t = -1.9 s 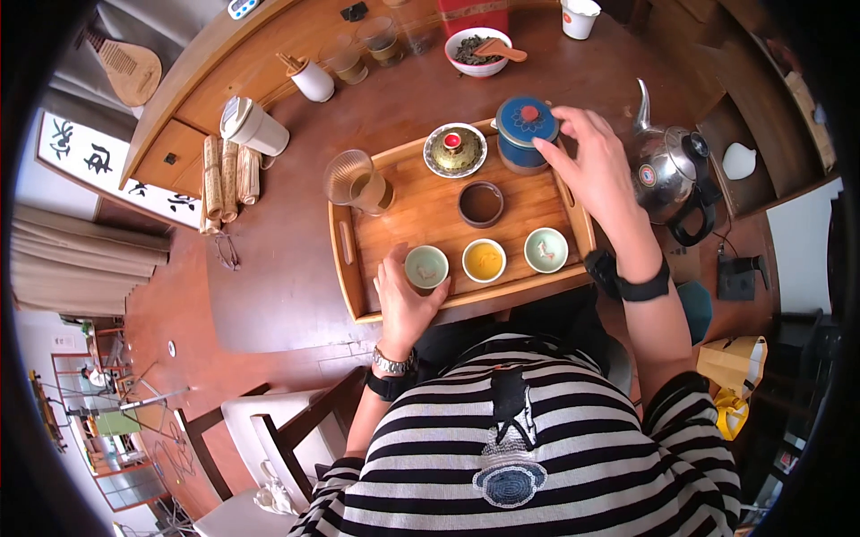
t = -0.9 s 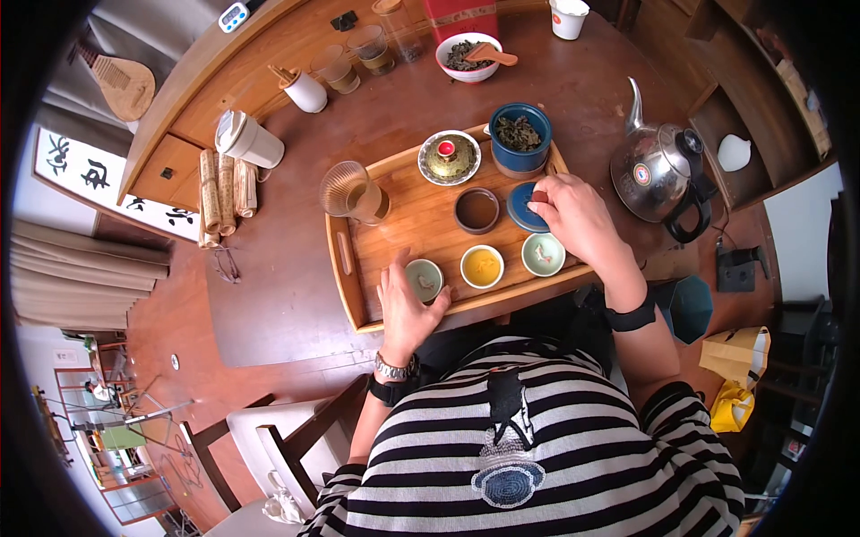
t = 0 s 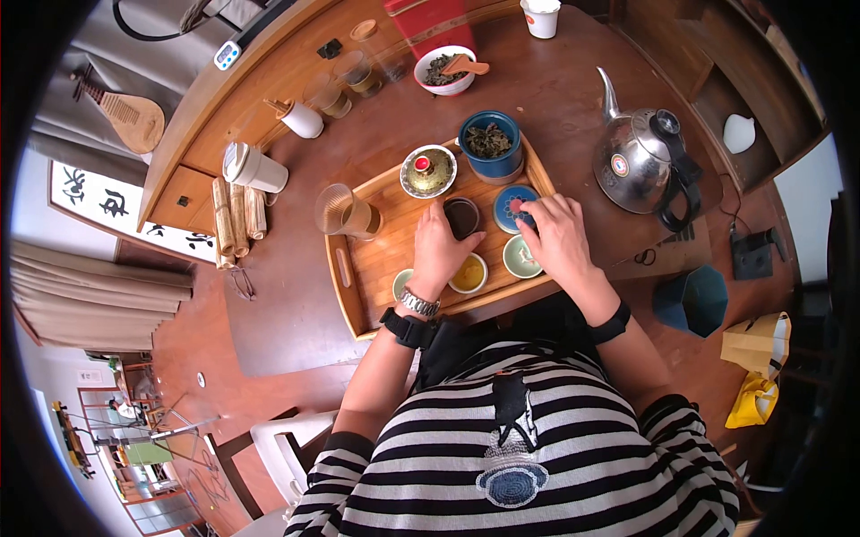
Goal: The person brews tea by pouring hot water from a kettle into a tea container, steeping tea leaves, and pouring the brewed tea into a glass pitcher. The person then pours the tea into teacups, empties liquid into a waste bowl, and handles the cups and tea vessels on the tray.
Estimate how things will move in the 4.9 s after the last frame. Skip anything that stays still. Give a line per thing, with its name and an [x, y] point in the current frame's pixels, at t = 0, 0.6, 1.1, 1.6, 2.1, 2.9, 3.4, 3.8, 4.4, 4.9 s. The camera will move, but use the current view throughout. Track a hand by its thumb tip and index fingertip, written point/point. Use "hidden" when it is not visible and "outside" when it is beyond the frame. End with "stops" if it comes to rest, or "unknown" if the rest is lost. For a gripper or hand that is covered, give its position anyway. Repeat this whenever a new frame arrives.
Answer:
dark brown clay teacup: [460, 217] [452, 198] [465, 134] [453, 149] [439, 166] [435, 223] [449, 229] stops
pale green teacup: [466, 273] [466, 273] [466, 273] [466, 273] [466, 273] [465, 271] [496, 214] [512, 130] [490, 120] [486, 118]
left hand: [480, 235]/[443, 199] [474, 215]/[436, 178] [476, 159]/[453, 117] [470, 142]/[485, 108] [456, 191]/[435, 142] [455, 240]/[422, 212] [466, 248]/[433, 215] [472, 242]/[439, 211] [430, 252]/[384, 231] [414, 263]/[377, 251]
right hand: [522, 221]/[526, 212] [524, 225]/[530, 215] [525, 226]/[529, 213] [526, 227]/[530, 213] [523, 227]/[528, 214] [467, 293]/[469, 248] [491, 238]/[496, 192] [504, 153]/[513, 106] [506, 128]/[476, 102] [501, 130]/[468, 98]

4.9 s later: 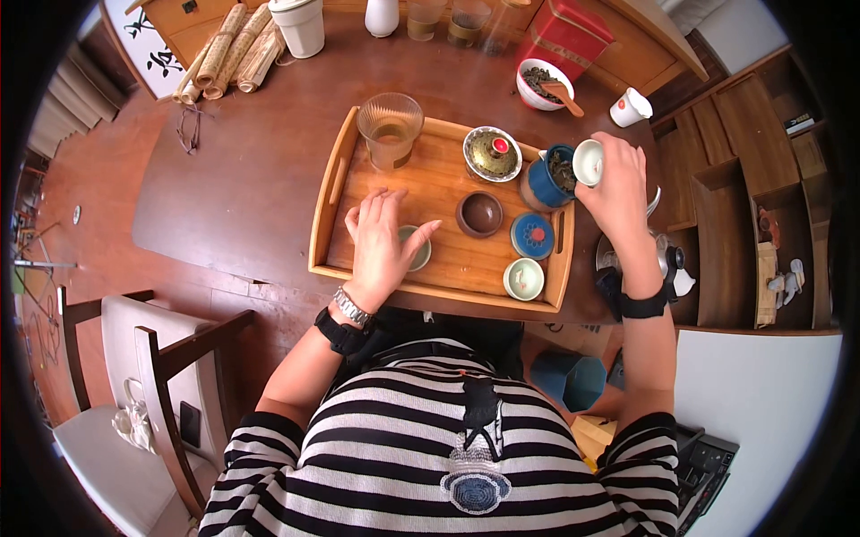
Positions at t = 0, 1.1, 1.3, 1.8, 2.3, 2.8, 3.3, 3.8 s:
blue ceramic lid with red knob: [533, 235] [533, 235] [533, 235] [533, 235] [540, 236] [550, 234] [588, 190] [571, 176]
pale green teacup: [589, 162] [462, 265] stops
left hand: [434, 227]/[403, 191] [430, 227]/[405, 198] [439, 226]/[417, 196] [537, 232]/[538, 213] [533, 241]/[533, 226] [545, 237]/[542, 224] [594, 192]/[579, 175] [576, 177]/[567, 160]
right hand: [590, 179]/[593, 140] [456, 281]/[479, 244] [494, 268]/[515, 246] [553, 255]/[563, 255] [557, 256]/[566, 258] [566, 260]/[575, 264] [558, 262]/[569, 266] [555, 262]/[569, 265]

